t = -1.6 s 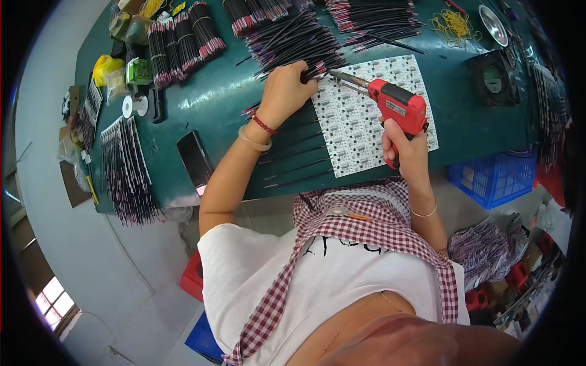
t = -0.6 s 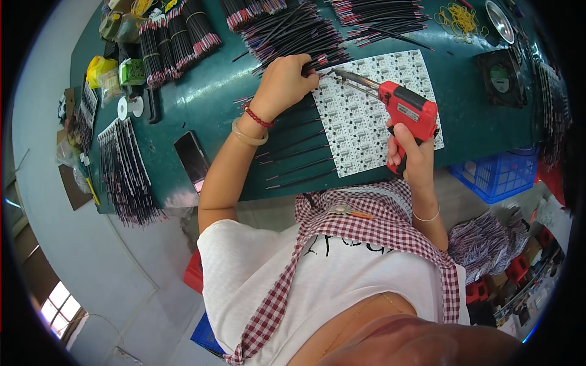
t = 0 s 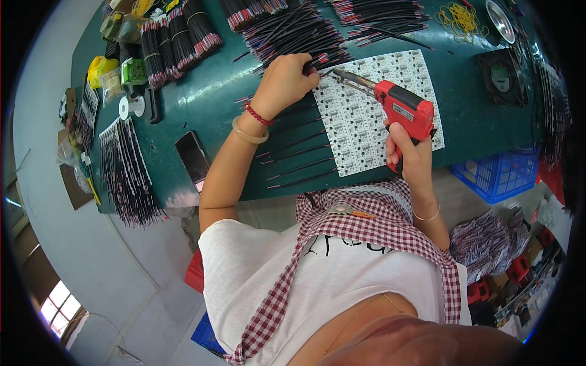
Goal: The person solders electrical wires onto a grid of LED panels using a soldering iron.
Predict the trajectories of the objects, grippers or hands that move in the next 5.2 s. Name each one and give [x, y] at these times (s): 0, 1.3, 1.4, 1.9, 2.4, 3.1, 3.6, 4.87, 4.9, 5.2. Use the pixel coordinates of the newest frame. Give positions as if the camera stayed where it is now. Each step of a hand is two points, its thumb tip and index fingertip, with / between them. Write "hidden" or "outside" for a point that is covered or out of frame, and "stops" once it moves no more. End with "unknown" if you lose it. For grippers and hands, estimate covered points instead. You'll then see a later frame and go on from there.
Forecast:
red soldering gun: [402, 105] [403, 110] [401, 111] [403, 114] [402, 119] [425, 130] [416, 130] [407, 131] stops
handful of black wires with red tips: [311, 65] [313, 65] [313, 65] [313, 66] [315, 67] [271, 52] [310, 91] stops
left hand: [315, 73]/[304, 72] [315, 74]/[307, 70] [317, 77]/[310, 72] [315, 76]/[308, 73] [317, 77]/[312, 70] [277, 56]/[271, 50] [321, 96]/[310, 91] [323, 95]/[309, 90] stops
right hand: [394, 124]/[385, 121] [394, 129]/[388, 129] [392, 130]/[386, 131] [392, 134]/[386, 131] [391, 137]/[386, 141] [413, 148]/[405, 137] [406, 149]/[398, 138] [396, 148]/[393, 153] stops

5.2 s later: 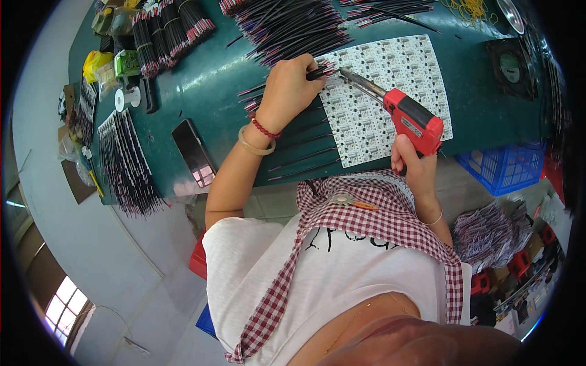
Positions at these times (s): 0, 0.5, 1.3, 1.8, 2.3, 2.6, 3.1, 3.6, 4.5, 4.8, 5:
red soldering gun: [410, 117] [413, 118] [409, 116] [415, 120] [408, 126] [418, 128] [412, 128] [408, 131] [433, 140] [427, 140] [421, 139]
handful of black wires with red tips: [314, 74] [313, 74] [314, 72] [315, 73] [315, 73] [315, 73] [316, 72] [317, 71] [284, 88] [312, 114] [311, 111]
left hand: [325, 78]/[309, 73] [323, 78]/[310, 74] [323, 77]/[311, 73] [324, 78]/[312, 73] [324, 78]/[312, 73] [323, 78]/[312, 73] [324, 77]/[313, 71] [325, 77]/[313, 71] [281, 85]/[278, 83] [320, 113]/[310, 110] [320, 109]/[310, 110]
right hand: [397, 137]/[395, 145] [402, 137]/[395, 127] [398, 136]/[391, 133] [403, 138]/[396, 127] [398, 143]/[393, 141] [403, 147]/[396, 137] [398, 146]/[393, 151] [394, 148]/[391, 158] [418, 157]/[410, 142] [418, 157]/[407, 145] [411, 157]/[401, 146]

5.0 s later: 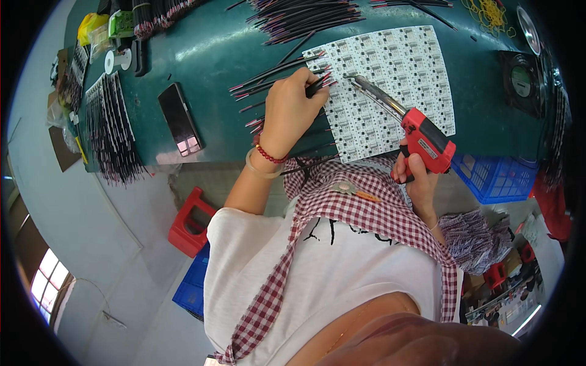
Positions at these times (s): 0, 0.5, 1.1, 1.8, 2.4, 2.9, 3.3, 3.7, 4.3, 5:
red soldering gun: [425, 136] [418, 134] [418, 138] [414, 142] [418, 141] [423, 143] [420, 141] [416, 146] [408, 152] [427, 155]
handful of black wires with red tips: [313, 88] [313, 85] [314, 83] [316, 81] [317, 81] [319, 81] [317, 79] [319, 79] [320, 78] [305, 72]
left hand: [324, 87]/[312, 86] [322, 85]/[313, 85] [323, 85]/[312, 86] [324, 84]/[313, 83] [324, 84]/[314, 82] [325, 84]/[315, 82] [325, 84]/[315, 80] [326, 84]/[315, 82] [326, 83]/[314, 80] [303, 82]/[300, 79]
right hand: [413, 153]/[403, 139] [406, 151]/[397, 140] [401, 154]/[396, 145] [400, 157]/[396, 148] [403, 157]/[399, 145] [408, 158]/[402, 141] [407, 157]/[400, 146] [402, 160]/[395, 164] [390, 168]/[393, 164] [407, 168]/[402, 172]

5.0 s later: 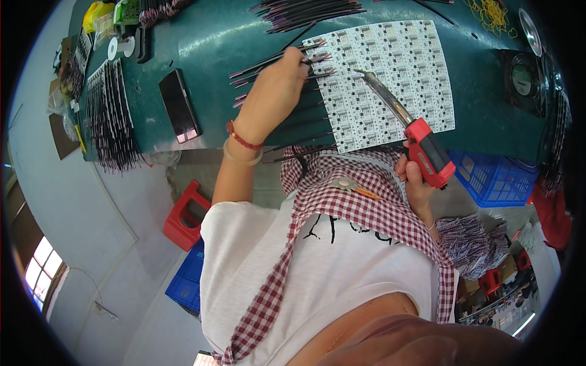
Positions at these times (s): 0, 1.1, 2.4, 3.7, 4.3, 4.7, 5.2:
red soldering gun: [427, 149] [418, 147] [416, 148] [412, 156] [427, 158] [430, 159] [418, 157]
handful of black wires with red tips: [307, 61] [319, 88] [321, 83] [325, 79] [280, 93] [309, 103] [324, 93]
left hand: [305, 71]/[302, 68] [331, 91]/[315, 92] [328, 89]/[317, 85] [331, 89]/[316, 83] [286, 100]/[272, 96] [321, 102]/[312, 97] [333, 99]/[320, 98]
right hand: [406, 162]/[401, 166] [403, 162]/[399, 145] [401, 163]/[398, 150] [395, 169]/[395, 155] [408, 170]/[401, 165] [413, 172]/[409, 152] [401, 172]/[398, 157]

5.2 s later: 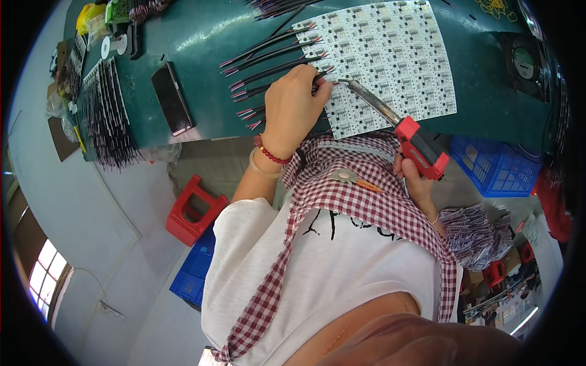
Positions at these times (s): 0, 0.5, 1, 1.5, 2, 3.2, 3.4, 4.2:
red soldering gun: [418, 144] [419, 146] [420, 147] [417, 153] [418, 153] [435, 160] [429, 160] [420, 157]
handful of black wires with red tips: [317, 80] [316, 80] [319, 81] [320, 80] [320, 81] [306, 99] [320, 101] [323, 95]
left hand: [327, 86]/[313, 85] [326, 85]/[314, 85] [327, 87]/[318, 85] [327, 88]/[318, 86] [329, 88]/[319, 84] [323, 94]/[315, 89] [330, 101]/[322, 98] [328, 97]/[320, 99]
right hand: [402, 160]/[398, 144] [398, 161]/[396, 147] [403, 162]/[400, 166] [395, 169]/[394, 164] [397, 169]/[394, 167] [416, 170]/[409, 169] [411, 174]/[406, 171] [402, 173]/[399, 169]

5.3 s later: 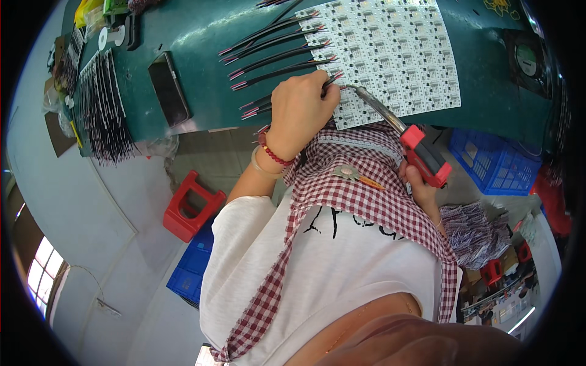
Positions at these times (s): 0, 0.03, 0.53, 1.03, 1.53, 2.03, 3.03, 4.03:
red soldering gun: [423, 152] [423, 152] [429, 155] [424, 155] [432, 158] [429, 151] [434, 153] [430, 167]
right hand: [403, 167]/[402, 162] [402, 167]/[402, 161] [411, 171]/[407, 155] [406, 169]/[402, 165] [414, 171]/[408, 167] [411, 168]/[405, 168] [418, 169]/[412, 151] [403, 180]/[403, 174]

